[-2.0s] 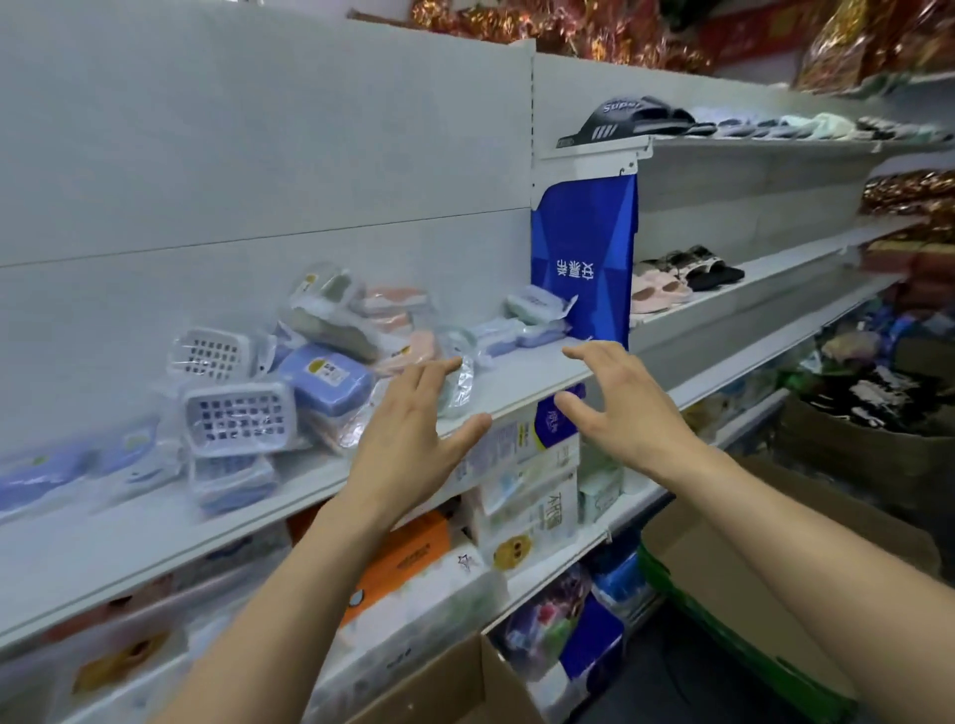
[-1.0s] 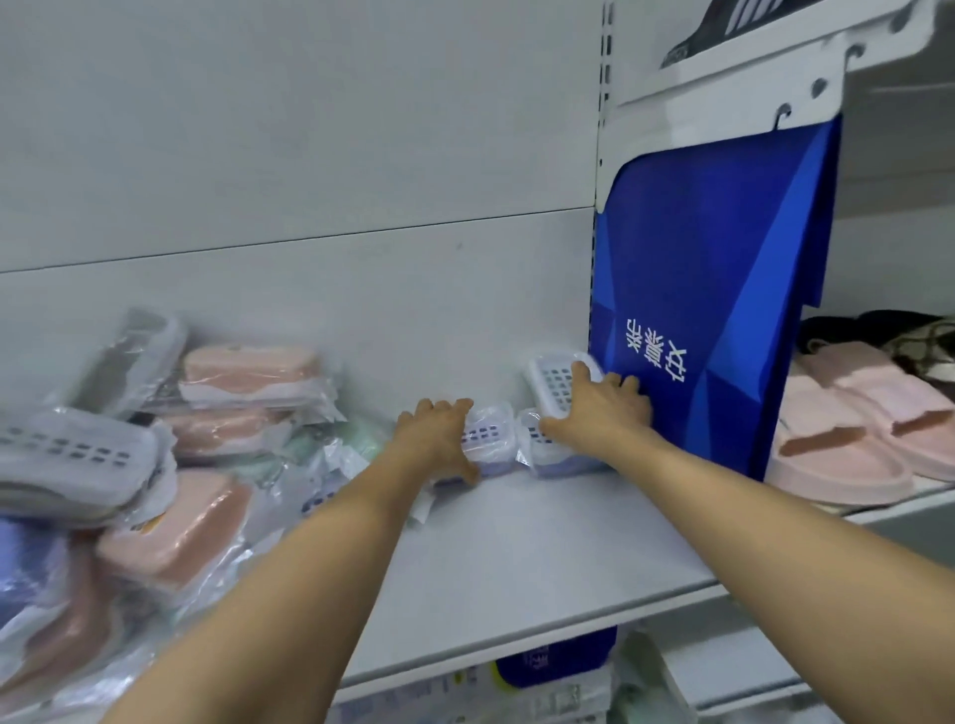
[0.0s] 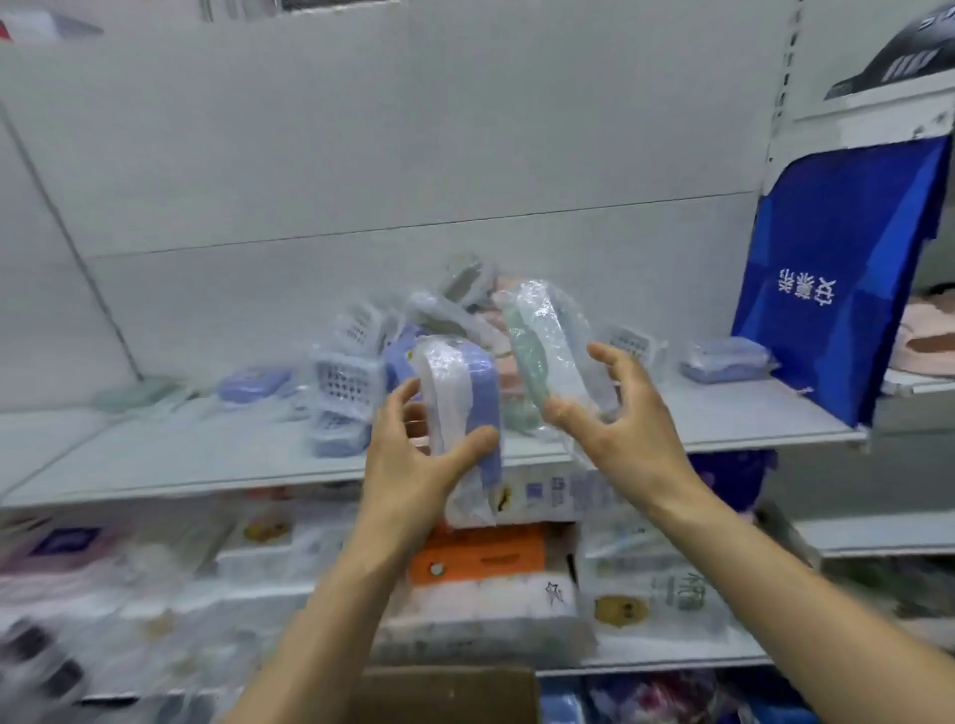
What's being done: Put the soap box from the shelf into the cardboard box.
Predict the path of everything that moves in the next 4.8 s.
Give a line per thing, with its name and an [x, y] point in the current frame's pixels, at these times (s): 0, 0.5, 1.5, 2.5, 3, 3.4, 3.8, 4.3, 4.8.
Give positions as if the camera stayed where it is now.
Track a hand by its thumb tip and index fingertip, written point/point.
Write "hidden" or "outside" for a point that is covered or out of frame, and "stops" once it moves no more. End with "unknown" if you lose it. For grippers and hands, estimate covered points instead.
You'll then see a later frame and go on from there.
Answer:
blue soap box: [460, 403] outside outside outside outside hidden hidden hidden hidden
green soap box: [555, 355] outside outside outside hidden hidden hidden hidden hidden
left hand: [501, 430]/[431, 374] outside outside outside outside outside outside [181, 576]/[212, 461] [624, 436]/[614, 374]
right hand: [546, 394]/[590, 335] outside outside outside outside outside outside [259, 578]/[315, 481] [688, 419]/[704, 371]

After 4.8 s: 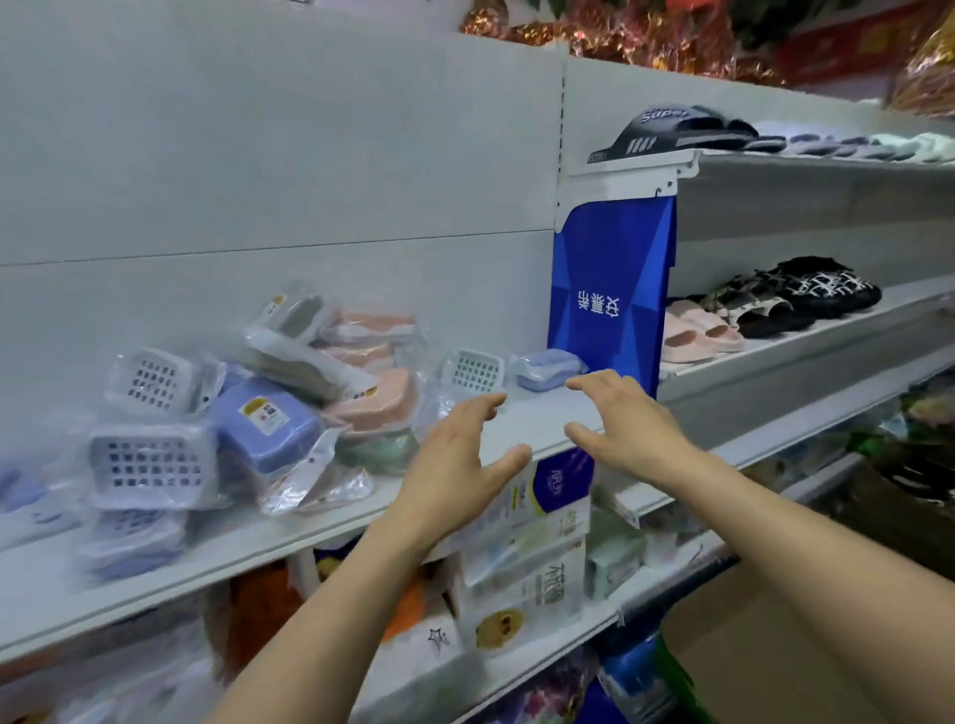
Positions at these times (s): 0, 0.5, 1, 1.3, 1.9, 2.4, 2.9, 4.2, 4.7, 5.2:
green soap box: [475, 373] [483, 363] [500, 351] [471, 368] hidden hidden hidden hidden hidden hidden
blue soap box: [548, 367] [546, 365] [548, 358] [537, 378] outside hidden hidden hidden hidden hidden
left hand: [529, 446]/[504, 389] [523, 383]/[485, 367] [504, 359]/[490, 362] [486, 388]/[483, 376] unknown
right hand: [568, 420]/[569, 376] [569, 374]/[553, 349] [562, 353]/[572, 360] [545, 363]/[555, 369] outside unknown

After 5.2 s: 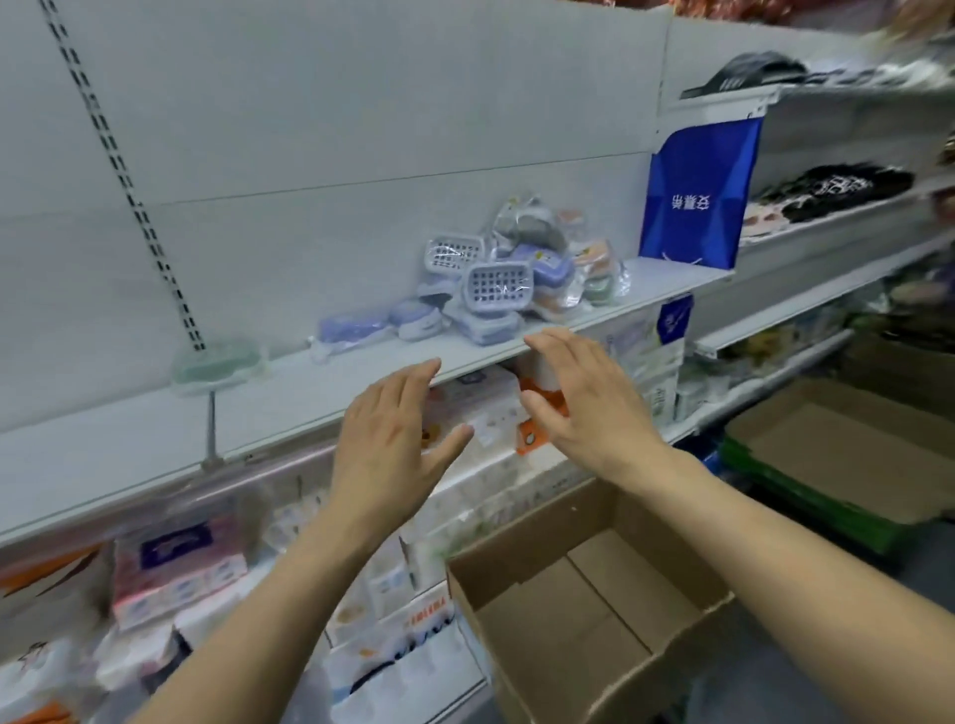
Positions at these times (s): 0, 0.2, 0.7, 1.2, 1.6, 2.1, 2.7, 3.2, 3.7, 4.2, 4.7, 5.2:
grey soap box: [534, 230] [534, 230] [534, 230] [547, 236] [540, 239] [557, 209] [440, 358] [33, 689] outside outside outside outside
pink soap box: [566, 218] [566, 218] [566, 218] [562, 214] [554, 219] [592, 189] [527, 271] [208, 490] outside outside outside hidden
left hand: [470, 422]/[434, 365] [527, 343]/[498, 294] [574, 239]/[546, 206] [564, 228]/[527, 194] [553, 237]/[531, 221] [572, 216]/[547, 202] [489, 371]/[430, 374] [99, 685]/outside outside outside outside outside
right hand: [524, 392]/[528, 335] [576, 321]/[578, 286] [622, 235]/[627, 206] [573, 222]/[560, 190] [572, 234]/[552, 215] [594, 208]/[603, 181] [530, 308]/[525, 261] [187, 550]/[212, 478] outside outside outside outside

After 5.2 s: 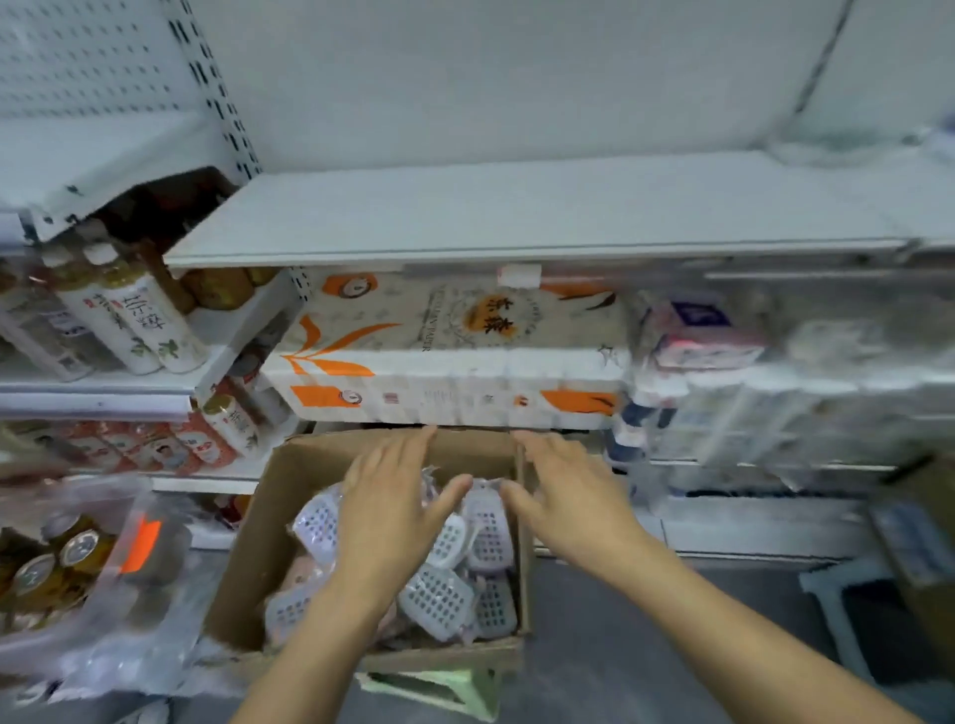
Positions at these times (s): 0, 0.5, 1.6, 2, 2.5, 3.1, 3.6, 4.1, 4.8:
blue soap box: outside outside outside outside outside outside [628, 491] [308, 495] [329, 481]
blue soap box: outside outside outside outside outside outside [788, 350] [413, 406] [394, 463]
left hand: [469, 473]/[434, 437] outside outside outside outside outside [657, 488]/[609, 500] [301, 496]/[265, 486] [343, 501]/[320, 460]
right hand: [500, 475]/[510, 422] outside outside outside outside outside [795, 402]/[761, 301] [410, 427]/[421, 385] [378, 474]/[416, 453]

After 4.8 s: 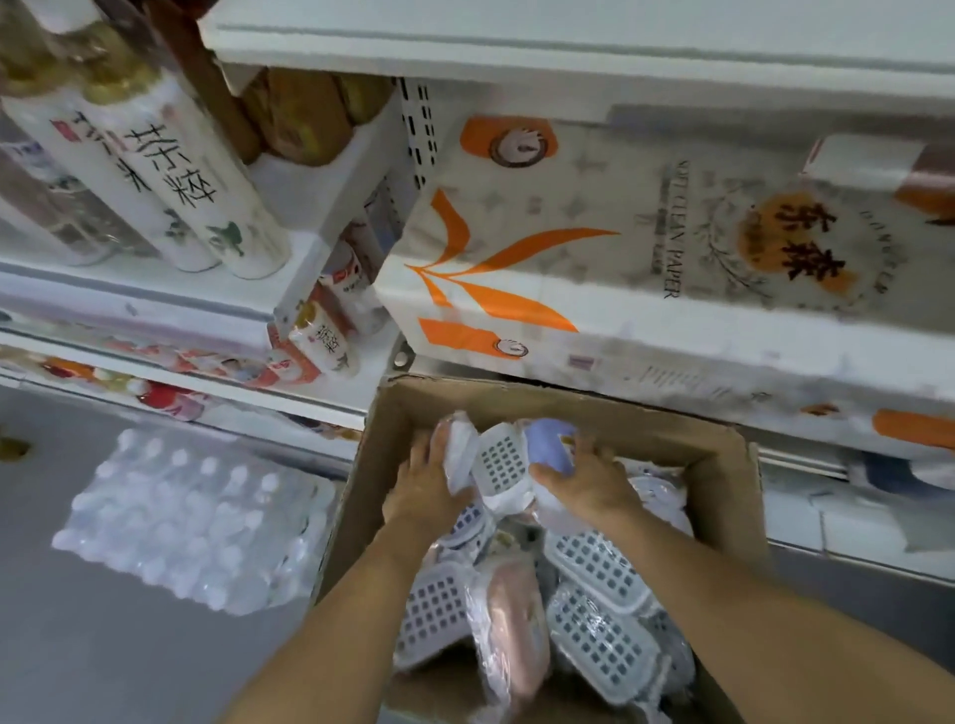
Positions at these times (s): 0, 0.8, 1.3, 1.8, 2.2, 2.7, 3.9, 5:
blue soap box: [452, 451] [414, 468] stops

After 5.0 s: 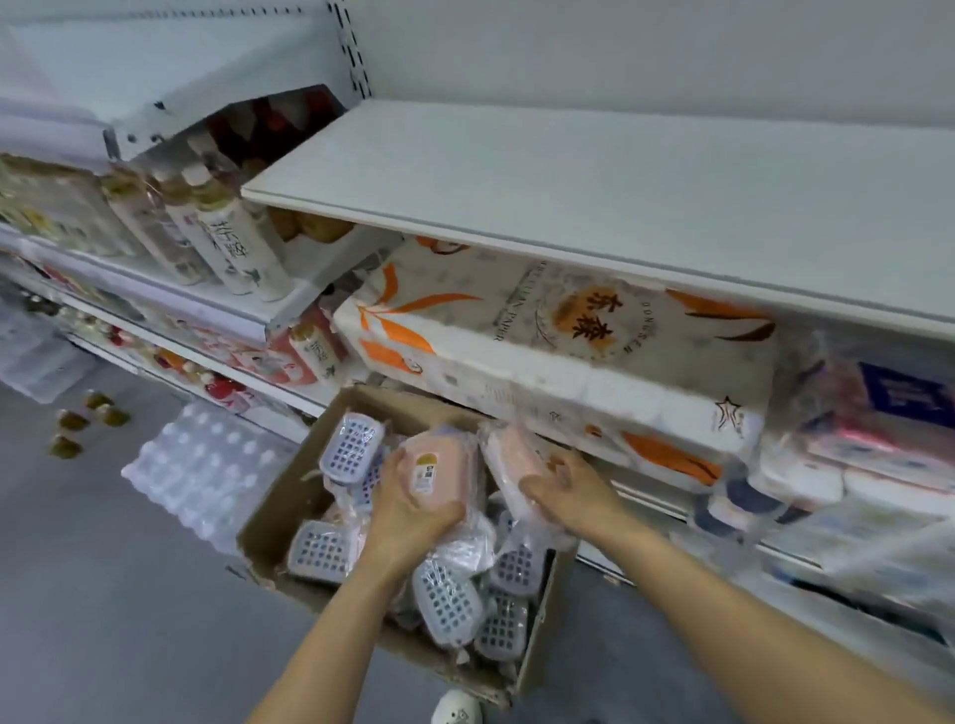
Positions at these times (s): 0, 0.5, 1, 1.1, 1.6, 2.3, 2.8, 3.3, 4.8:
pink soap box: [437, 470] [482, 463] hidden hidden hidden hidden hidden hidden hidden
pink soap box: [521, 467] [513, 478] [527, 513] hidden hidden hidden hidden hidden hidden
left hand: [467, 508]/[407, 446] [491, 487]/[476, 438] [559, 480]/[548, 403] [644, 520]/[626, 420] unknown
right hand: [519, 484]/[541, 448] [511, 479]/[530, 483] [602, 504]/[632, 465] [714, 568]/[741, 510] unknown

